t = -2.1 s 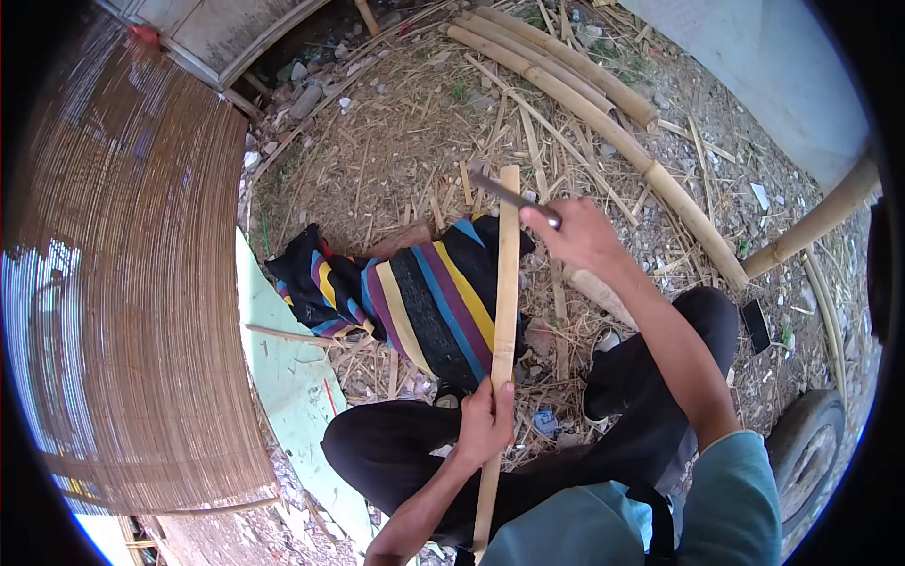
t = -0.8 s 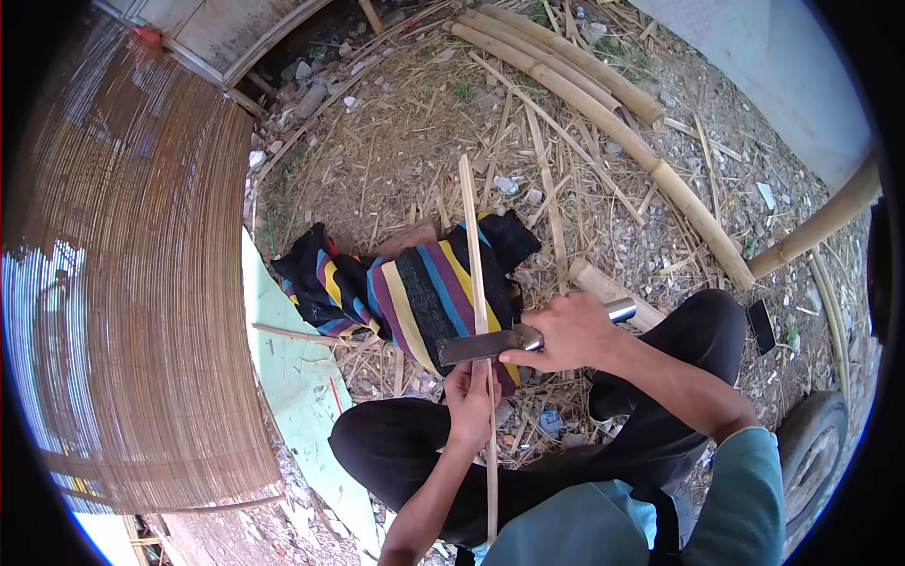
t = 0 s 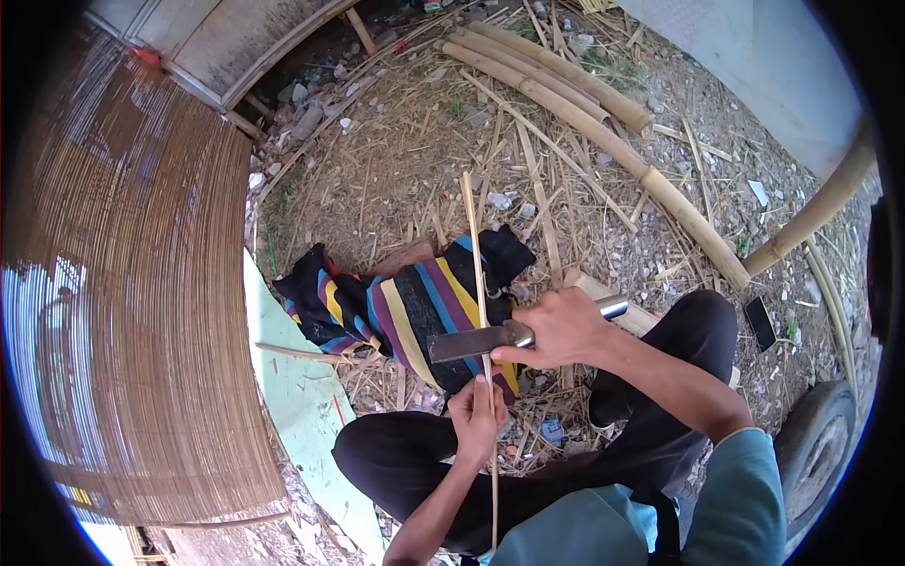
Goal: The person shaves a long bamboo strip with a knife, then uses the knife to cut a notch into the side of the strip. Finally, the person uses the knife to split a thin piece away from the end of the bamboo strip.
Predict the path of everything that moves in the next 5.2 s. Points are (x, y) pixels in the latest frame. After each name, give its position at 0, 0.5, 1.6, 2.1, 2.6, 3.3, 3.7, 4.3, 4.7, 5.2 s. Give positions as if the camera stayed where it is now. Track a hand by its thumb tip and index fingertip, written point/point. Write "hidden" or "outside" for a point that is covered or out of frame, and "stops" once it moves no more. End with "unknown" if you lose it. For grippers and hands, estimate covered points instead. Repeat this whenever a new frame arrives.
long flat bamboo strip: (488, 364) (495, 360) (483, 351) (479, 353) (468, 335) (471, 337) (470, 357) (458, 351) (470, 352) (468, 347)
knife with metal handle: (515, 334) (521, 282) (531, 276) (523, 313) (512, 341) (516, 344) (509, 325) (524, 289) (513, 302) (515, 311)
left hand: (480, 371)/(503, 367) (491, 375)/(508, 366) (471, 370)/(501, 363) (477, 375)/(498, 384) (467, 361)/(484, 385) (461, 366)/(483, 394) (454, 355)/(486, 346) (445, 358)/(483, 351) (456, 363)/(489, 359) (462, 364)/(485, 357)
right hand: (500, 354)/(536, 327) (499, 300)/(540, 280) (513, 297)/(552, 282) (506, 331)/(545, 309) (496, 363)/(528, 331) (502, 366)/(534, 336) (493, 351)/(529, 320) (507, 304)/(544, 290) (495, 320)/(531, 301) (500, 339)/(536, 310)

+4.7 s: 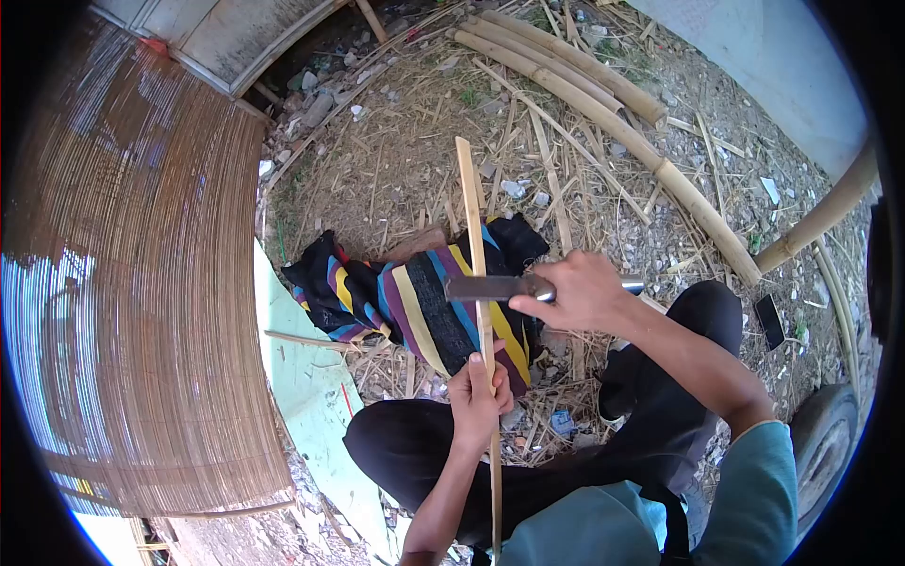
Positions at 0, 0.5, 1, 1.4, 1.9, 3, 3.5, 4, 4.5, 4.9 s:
long flat bamboo strip: (486, 340) (485, 334) (489, 335) (491, 348) (489, 340) (485, 322) (499, 338) (498, 338) (491, 320) (493, 322)
knife with metal handle: (532, 289) (534, 298) (533, 288) (529, 316) (528, 305) (528, 322) (539, 262) (533, 301) (528, 325) (531, 329)
left hand: (473, 350)/(505, 347) (479, 351)/(501, 345) (484, 350)/(503, 339) (482, 351)/(507, 342) (481, 343)/(503, 333) (484, 359)/(502, 352) (490, 363)/(511, 352) (492, 354)/(513, 341) (480, 347)/(507, 377) (484, 348)/(507, 376)
right hand: (514, 306)/(550, 288) (519, 326)/(554, 297) (517, 304)/(549, 288) (515, 337)/(545, 307) (513, 327)/(548, 300) (518, 342)/(548, 310) (519, 285)/(556, 270) (519, 327)/(554, 296) (518, 351)/(555, 311) (519, 355)/(554, 318)

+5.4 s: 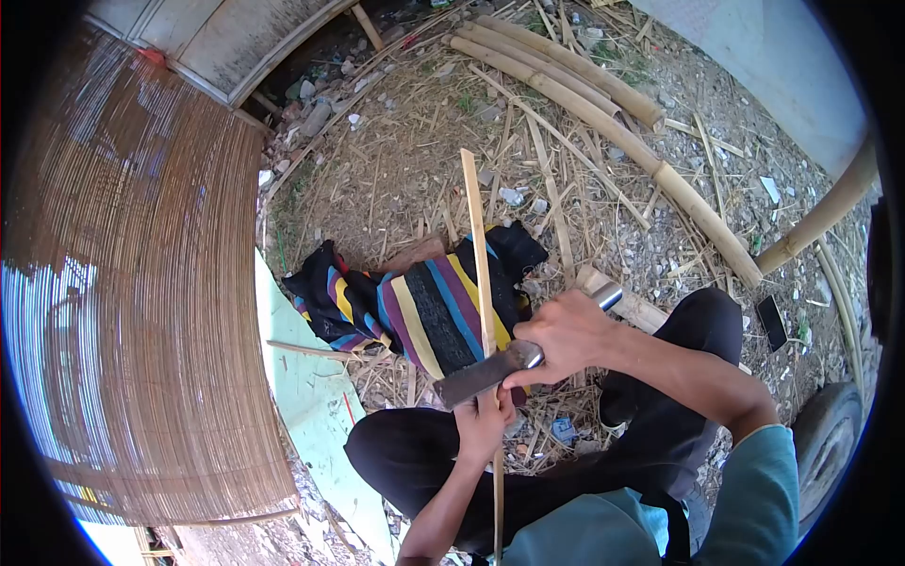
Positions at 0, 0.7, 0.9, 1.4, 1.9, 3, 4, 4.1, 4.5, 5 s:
long flat bamboo strip: (489, 345) (518, 352) (497, 345) (487, 340) (480, 335) (486, 340) (481, 323) (481, 325) (489, 349) (485, 332)
knife with metal handle: (523, 355) (550, 247) (527, 358) (524, 352) (527, 338) (528, 347) (528, 327) (527, 330) (535, 313) (531, 331)
left hand: (481, 372)/(504, 361) (509, 384)/(527, 368) (492, 377)/(510, 402) (478, 367)/(500, 383) (478, 361)/(496, 385) (477, 366)/(508, 372) (492, 361)/(497, 357) (492, 361)/(497, 358) (495, 364)/(493, 348) (491, 367)/(499, 356)
right hand: (514, 377)/(545, 337) (530, 263)/(563, 253) (519, 379)/(547, 344) (513, 376)/(548, 334) (517, 362)/(557, 329) (518, 362)/(557, 329) (512, 353)/(551, 321) (514, 358)/(550, 320) (519, 338)/(556, 307) (519, 354)/(554, 316)

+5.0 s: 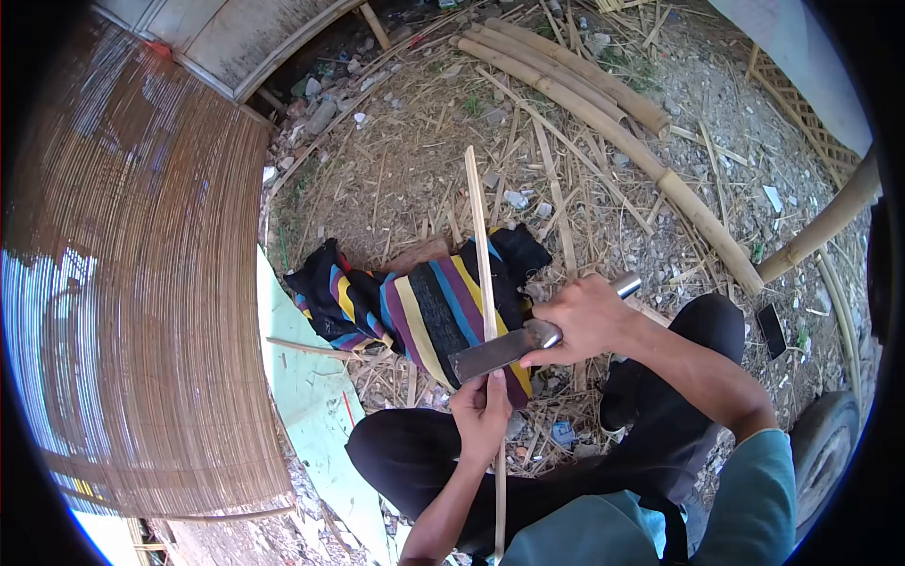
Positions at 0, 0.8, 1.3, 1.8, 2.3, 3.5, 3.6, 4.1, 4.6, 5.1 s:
long flat bamboo strip: (491, 334) (497, 360) (499, 356) (500, 339) (501, 367) (493, 332) (497, 341) (501, 339) (492, 349) (487, 327)
knife with metal handle: (537, 334) (538, 329) (540, 321) (535, 346) (536, 333) (542, 331) (540, 344) (532, 346) (544, 289) (531, 332)
left hand: (496, 369)/(505, 358) (496, 370)/(507, 352) (510, 370)/(508, 350) (504, 373)/(520, 369) (510, 379)/(516, 367) (504, 366)/(501, 360) (510, 368)/(505, 369) (515, 374)/(507, 361) (505, 366)/(497, 362) (506, 365)/(497, 359)
right hand: (526, 357)/(560, 319) (526, 346)/(562, 315) (525, 347)/(561, 312) (526, 367)/(557, 334) (524, 358)/(556, 326) (531, 356)/(567, 322) (532, 372)/(562, 331) (522, 371)/(557, 332) (524, 324)/(561, 293) (518, 358)/(555, 319)

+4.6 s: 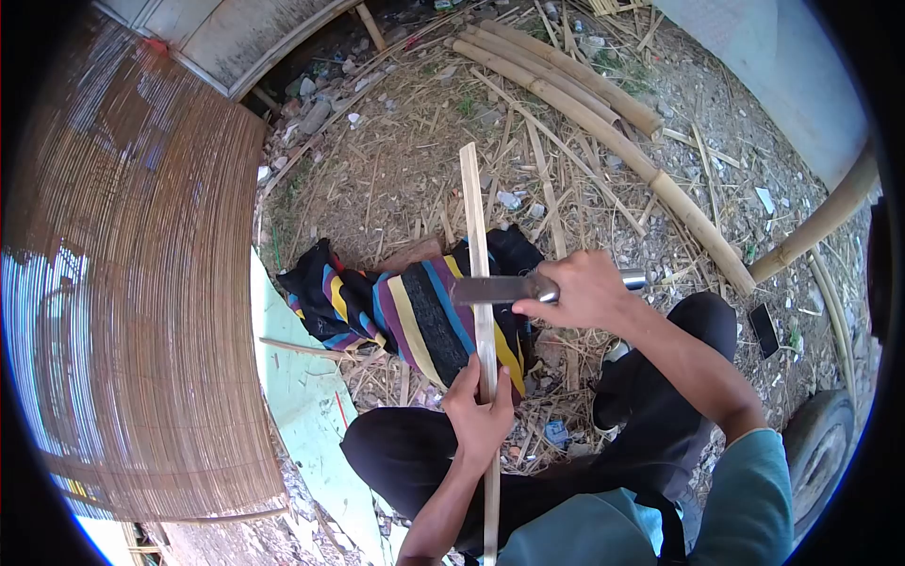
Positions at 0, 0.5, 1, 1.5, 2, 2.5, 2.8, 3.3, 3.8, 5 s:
long flat bamboo strip: (486, 347) (481, 325) (491, 362) (488, 342) (488, 351) (482, 324) (490, 356) (488, 334) (494, 348) (482, 326)
knife with metal handle: (537, 287) (525, 329) (530, 331) (524, 351) (522, 327) (521, 331) (522, 325) (520, 342) (527, 314) (525, 333)
right hand: (519, 322)/(555, 291) (513, 355)/(549, 317) (516, 354)/(551, 323) (515, 372)/(548, 341) (505, 348)/(543, 320) (507, 354)/(544, 321) (509, 347)/(542, 315) (506, 364)/(540, 325) (509, 344)/(545, 311) (512, 352)/(548, 323)

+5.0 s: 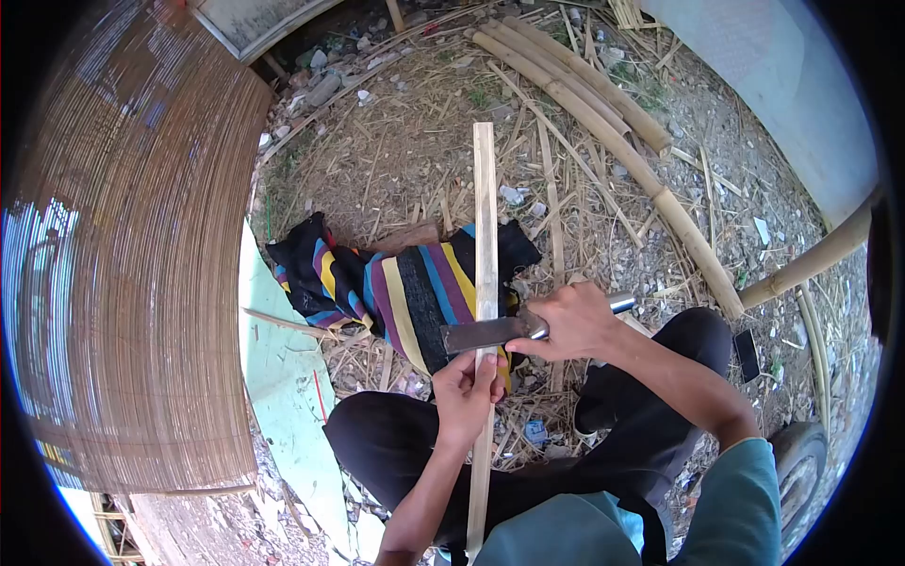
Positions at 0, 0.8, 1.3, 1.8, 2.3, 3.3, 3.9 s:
long flat bamboo strip: (486, 316) (491, 337) (491, 342) (511, 403) (511, 437) (447, 37) (313, 329)
knife with metal handle: (529, 327) (544, 277) (533, 305) (555, 312) (557, 308) (576, 236) (522, 316)
left hand: (493, 354)/(502, 356) (498, 355)/(507, 362) (495, 347)/(504, 350) (519, 424)/(507, 413) (500, 457)/(509, 424) (388, 114)/(395, 101) (498, 338)/(474, 316)
right hand: (514, 345)/(552, 320) (523, 288)/(561, 273) (534, 332)/(538, 293) (562, 323)/(569, 299) (566, 323)/(570, 301) (569, 264)/(581, 241) (533, 339)/(538, 305)

